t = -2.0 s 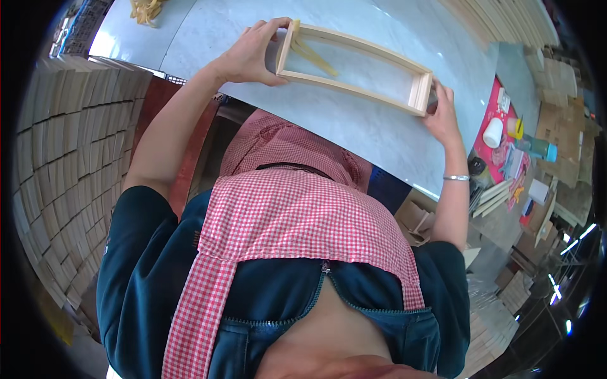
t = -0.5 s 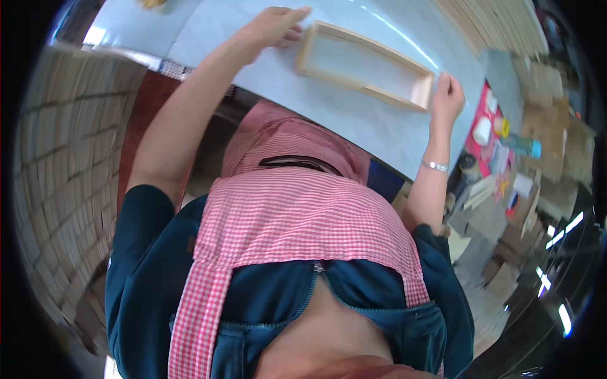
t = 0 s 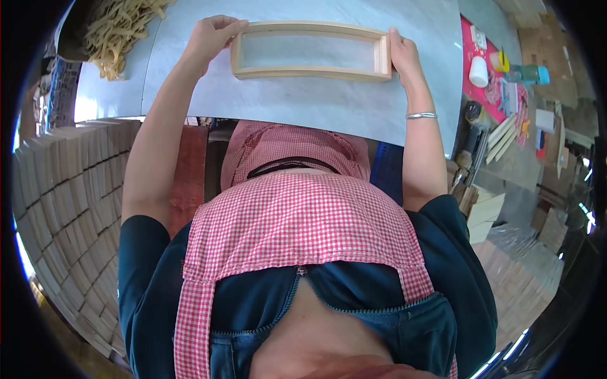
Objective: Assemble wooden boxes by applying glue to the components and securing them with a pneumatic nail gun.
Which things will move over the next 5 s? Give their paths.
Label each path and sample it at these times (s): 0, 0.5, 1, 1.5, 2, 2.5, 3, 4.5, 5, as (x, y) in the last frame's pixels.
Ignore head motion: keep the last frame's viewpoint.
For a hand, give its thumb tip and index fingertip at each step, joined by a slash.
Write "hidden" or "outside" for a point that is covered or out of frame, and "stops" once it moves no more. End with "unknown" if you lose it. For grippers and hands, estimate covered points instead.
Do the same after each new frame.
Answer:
rectangular wooden box frame: (311, 51) (302, 53) (306, 52) (309, 51) (307, 53) (304, 52) (325, 46) (330, 72) (331, 75)
left hand: (249, 25)/(247, 23) (362, 83)/(379, 47) (363, 85)/(375, 51) (363, 88)/(374, 52) (366, 92)/(375, 51) (220, 59)/(212, 50) (227, 46)/(231, 45) (266, 71)/(255, 54) (286, 74)/(269, 34)
right hand: (391, 33)/(383, 49) (374, 57)/(372, 64) (375, 49)/(373, 53) (377, 55)/(371, 62) (387, 63)/(379, 62) (382, 81)/(378, 75) (420, 70)/(416, 62) (288, 54)/(300, 53) (338, 27)/(349, 16)

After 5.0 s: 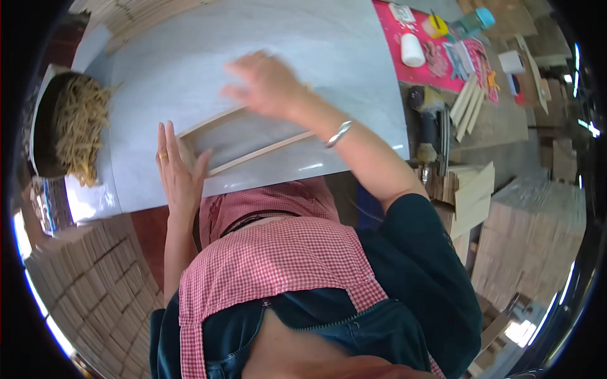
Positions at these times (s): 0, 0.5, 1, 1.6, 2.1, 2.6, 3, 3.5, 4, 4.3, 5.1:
rectangular wooden box frame: (249, 133) (251, 135) (103, 230) (93, 258) (92, 215) (188, 136) (242, 122) (251, 119) (241, 116) (239, 115) (247, 111)
pink cleaning rag: (435, 59) (448, 71) (173, 103) (115, 136) (284, 113) (273, 133) (440, 39) (432, 58) stops
white glue bottle with red nozzle: (412, 50) (412, 50) (412, 50) (412, 50) (412, 50) (412, 50) (412, 50) (414, 44) (334, 58) (230, 126) (215, 111)
left hand: (209, 150)/(181, 121) (256, 164)/(255, 154) (137, 243)/(131, 242) (119, 259)/(119, 263) (125, 231)/(121, 230) (184, 175)/(182, 166) (229, 158)/(235, 146) (245, 148)/(246, 136) (255, 146)/(254, 125) (265, 162)/(257, 141) (267, 163)/(258, 146)
right hand: (236, 85)/(243, 68) (437, 68)/(439, 53) (197, 106)/(179, 98) (132, 140)/(119, 138) (288, 142)/(275, 118) (297, 135)/(285, 126) (435, 42)/(440, 38) (401, 45)/(419, 48) (347, 64)/(363, 46) (237, 132)/(245, 100) (213, 116)/(226, 85)

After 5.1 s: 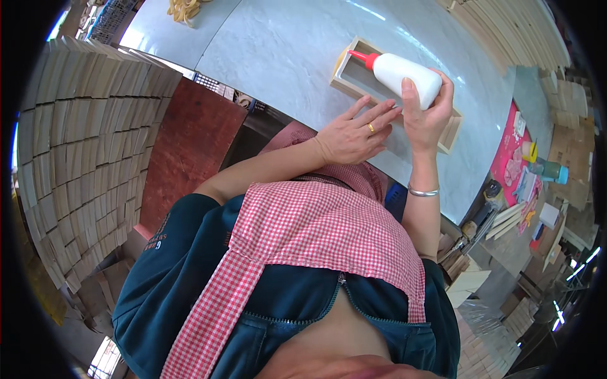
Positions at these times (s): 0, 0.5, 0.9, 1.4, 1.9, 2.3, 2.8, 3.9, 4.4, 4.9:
white glue bottle with red nozzle: (404, 79) (427, 76) (463, 112) (489, 150) (488, 169) (468, 159) (403, 108) (482, 185) (521, 153) (511, 161)
left hand: (381, 146)/(386, 128) (379, 145)/(384, 127) (378, 143)/(380, 129) (376, 141)/(378, 127) (376, 140)/(376, 127) (378, 141)/(382, 129) (378, 145)/(382, 128) (373, 139)/(377, 127) (365, 141)/(373, 129) (356, 135)/(364, 123)
right hand: (404, 82)/(428, 72) (426, 76)/(451, 76) (464, 109)/(480, 114) (492, 148)/(499, 155) (491, 167)/(497, 172) (469, 158)/(475, 155) (406, 107)/(424, 102) (490, 188)/(492, 186) (512, 152)/(518, 163) (506, 211)/(505, 212)

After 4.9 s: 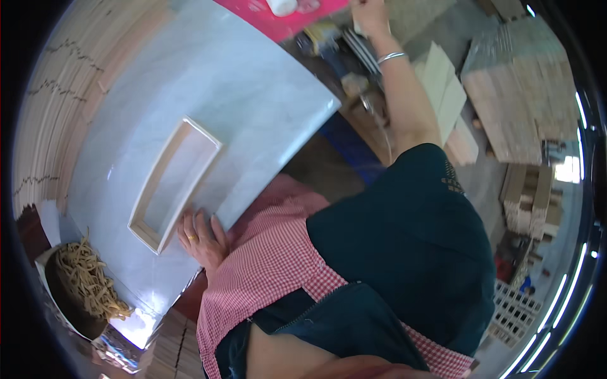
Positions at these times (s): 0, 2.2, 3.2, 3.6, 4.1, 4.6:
wide thin wooden panel: hidden (203, 238) (169, 181) (172, 181) stops
left hand: (213, 220)/(202, 214) (172, 286)/(170, 274) (162, 246)/(158, 245) (162, 248)/(158, 247) stops
right hand: (353, 8)/(354, 8) (255, 202)/(246, 198) (212, 140)/(172, 140) (216, 139)/(182, 137) (232, 129)/(220, 120) (233, 134)/(235, 135)

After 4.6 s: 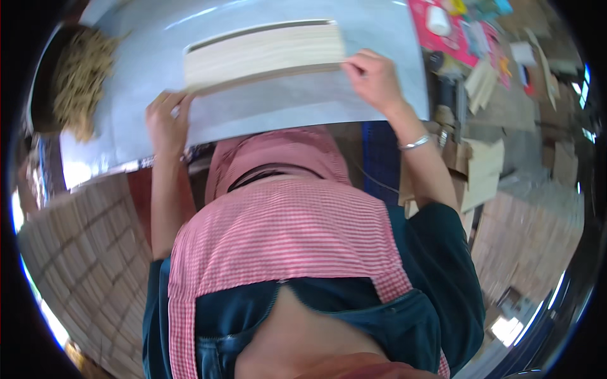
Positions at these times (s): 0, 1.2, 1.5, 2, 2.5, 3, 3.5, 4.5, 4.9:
wide thin wooden panel: (264, 57) (268, 72) (268, 72) (268, 72) (268, 72) (268, 72) (268, 72) (265, 74) (277, 68)
narrow wooden strip: hidden (452, 23) (252, 32) (257, 39) (259, 40) (258, 38) (258, 42) stops
left hand: (189, 98)/(187, 97) (184, 63)/(174, 36) (179, 56)/(177, 40) (186, 60)/(188, 51) (186, 63)/(188, 53) (190, 54)/(191, 49) (191, 56)/(193, 59) (182, 78)/(187, 73) (235, 69)/(219, 45)
right hand: (349, 67)/(350, 69) (452, 73)/(450, 67) (343, 30)/(337, 25) (341, 34)/(334, 28) (341, 36)/(334, 30) (343, 30)/(339, 27) (343, 32)/(341, 33) (343, 53)/(345, 48) (350, 57)/(350, 51)

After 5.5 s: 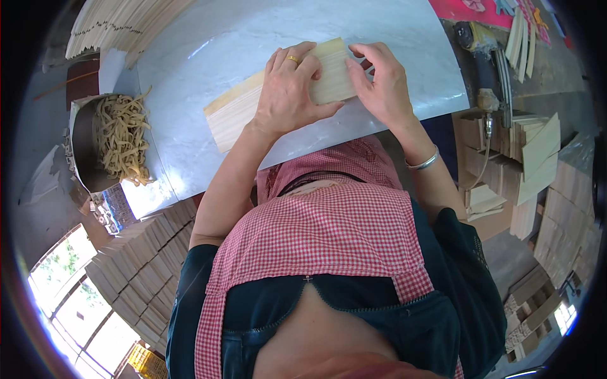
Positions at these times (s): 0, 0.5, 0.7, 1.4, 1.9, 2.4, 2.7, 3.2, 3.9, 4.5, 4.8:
yellow pneumatic nail gun: (482, 57) (482, 57) (482, 57) (482, 57) (494, 44) (421, 103) (417, 96) (408, 71) (390, 34) (383, 29) (377, 27)
left hand: (334, 101)/(315, 78) (331, 103)/(313, 80) (334, 102)/(313, 81) (329, 101)/(307, 85) (339, 92)/(320, 73) (346, 95)/(330, 67) (348, 92)/(331, 60) (351, 92)/(332, 62) (342, 85)/(327, 66) (344, 88)/(331, 65) (345, 90)/(330, 64)
right hand: (354, 64)/(352, 50) (368, 77)/(366, 65) (370, 96)/(368, 91) (440, 74)/(452, 57) (486, 69)/(496, 67) (421, 131)/(429, 126) (416, 128)/(424, 126) (407, 104)/(418, 111) (393, 67)/(413, 77) (383, 58)/(400, 68) (382, 58)/(400, 70)

